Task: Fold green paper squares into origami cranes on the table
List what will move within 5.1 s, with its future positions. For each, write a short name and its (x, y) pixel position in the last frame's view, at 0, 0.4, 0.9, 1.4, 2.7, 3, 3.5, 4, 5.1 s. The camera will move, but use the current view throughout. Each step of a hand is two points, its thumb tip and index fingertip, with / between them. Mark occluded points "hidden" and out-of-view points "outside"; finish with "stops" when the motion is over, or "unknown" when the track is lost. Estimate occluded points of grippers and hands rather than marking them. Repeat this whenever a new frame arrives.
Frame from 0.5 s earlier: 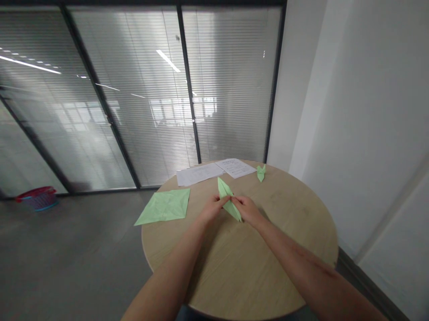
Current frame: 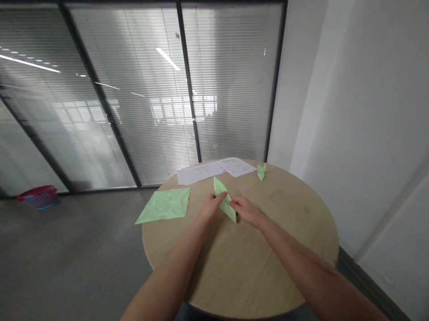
left hand: (227, 193)/(227, 198) (229, 194)/(230, 198) (227, 193)/(226, 190) (227, 196)/(222, 200) (228, 194)/(229, 200) (229, 195)/(229, 199) (228, 193)/(227, 197) (228, 194)/(229, 195) (232, 198)/(229, 202)
right hand: (227, 203)/(227, 209) (228, 201)/(226, 207) (230, 198)/(231, 205) (232, 196)/(232, 203) (231, 196)/(227, 201) (231, 197)/(230, 201) (231, 196)/(228, 202) (234, 193)/(231, 198) (232, 198)/(232, 197)

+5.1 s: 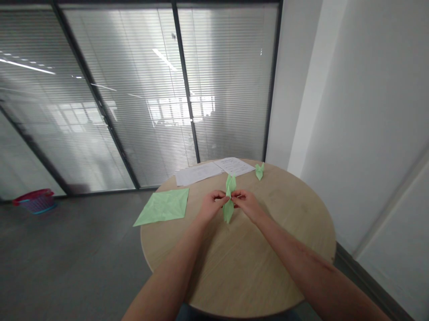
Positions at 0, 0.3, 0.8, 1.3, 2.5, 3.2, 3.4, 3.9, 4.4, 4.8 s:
green origami paper: (229, 199) (229, 198) (229, 197) (230, 200) (231, 199) (229, 200) (229, 201) (230, 203) (229, 208) (227, 220)
right hand: (230, 198)/(231, 197) (231, 199)/(232, 199) (229, 196)/(228, 197) (231, 195)/(231, 198) (233, 197)/(233, 196) (230, 197)/(232, 195) (230, 197)/(236, 192) (229, 198)/(228, 199) (227, 203)/(225, 206) (224, 215)/(226, 218)

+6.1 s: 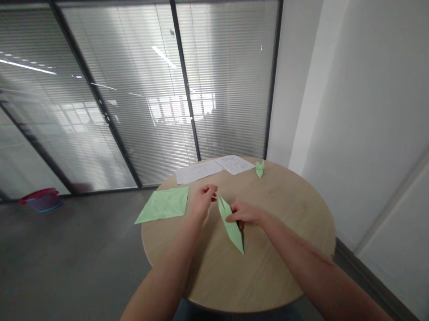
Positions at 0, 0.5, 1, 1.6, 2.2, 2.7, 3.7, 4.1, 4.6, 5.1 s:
green origami paper: (231, 225) (228, 215) (229, 225) (229, 217) (229, 222) (228, 219) (233, 200) (233, 201) (230, 202) (225, 200)
left hand: (216, 187)/(216, 190) (231, 201)/(229, 203) (216, 187)/(213, 192) (227, 201)/(226, 203) (222, 195)/(221, 199) (217, 188)/(217, 192) (227, 199)/(226, 198) (228, 204)/(233, 199) (228, 199)/(228, 201) (225, 194)/(222, 197)
right hand: (226, 219)/(227, 221) (225, 212)/(223, 213) (225, 221)/(225, 222) (225, 213)/(224, 214) (226, 218)/(225, 218) (225, 216)/(224, 216) (231, 194)/(230, 198) (234, 191)/(230, 196) (233, 193)/(228, 195) (227, 198)/(227, 195)

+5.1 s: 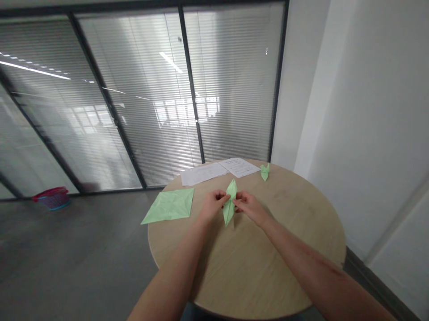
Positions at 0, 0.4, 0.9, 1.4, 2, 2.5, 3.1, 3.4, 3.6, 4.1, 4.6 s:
green origami paper: (230, 202) (232, 203) (232, 202) (233, 204) (232, 206) (233, 206) (233, 201) (233, 196) (233, 188) stops
left hand: (230, 196)/(227, 200) (231, 198)/(229, 191) (230, 196)/(228, 200) (230, 195)/(231, 200) (230, 197)/(230, 202) (231, 197)/(230, 204) (231, 196)/(229, 203) (230, 195)/(230, 200) (230, 195)/(231, 198) (230, 195)/(228, 197) (231, 196)/(232, 199)

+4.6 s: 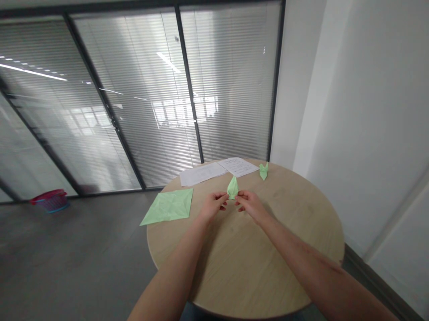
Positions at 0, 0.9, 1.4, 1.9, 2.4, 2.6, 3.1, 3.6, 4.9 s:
green origami paper: (233, 188) (232, 192) (232, 195) (230, 197) (230, 199) (229, 199) (229, 202) (228, 205) (230, 202)
left hand: (231, 196)/(231, 199) (231, 196)/(231, 197) (230, 195)/(230, 199) (229, 194)/(229, 199) (228, 193)/(229, 198) (227, 193)/(228, 198) (228, 194)/(228, 199) (226, 193)/(226, 197) (222, 189)/(222, 186)
right hand: (235, 197)/(233, 197) (233, 198)/(233, 202) (232, 199)/(231, 203) (231, 201)/(228, 202) (231, 202)/(230, 207) (231, 202)/(228, 205) (231, 202)/(230, 208) stops

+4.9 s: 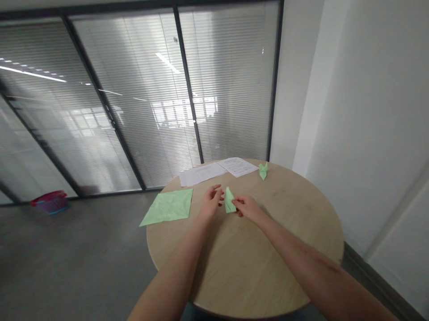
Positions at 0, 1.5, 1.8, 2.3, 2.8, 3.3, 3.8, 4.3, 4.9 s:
green origami paper: (229, 202) (232, 192) (233, 192) (234, 199) (233, 201) (232, 201) (228, 193) (233, 190) (232, 191)
left hand: (222, 189)/(221, 186) (228, 200)/(229, 189) (228, 201)/(230, 192) (230, 203)/(231, 193) (231, 199)/(232, 197) (229, 201)/(233, 195) (229, 196)/(226, 190) (233, 199)/(232, 196) (233, 200)/(235, 198)
right hand: (231, 201)/(232, 207) (238, 191)/(233, 192) (236, 193)/(232, 192) (234, 198)/(236, 184) (232, 199)/(230, 197) (233, 197)/(230, 197) (233, 198)/(231, 192) (234, 197)/(239, 197) (232, 197)/(231, 197)

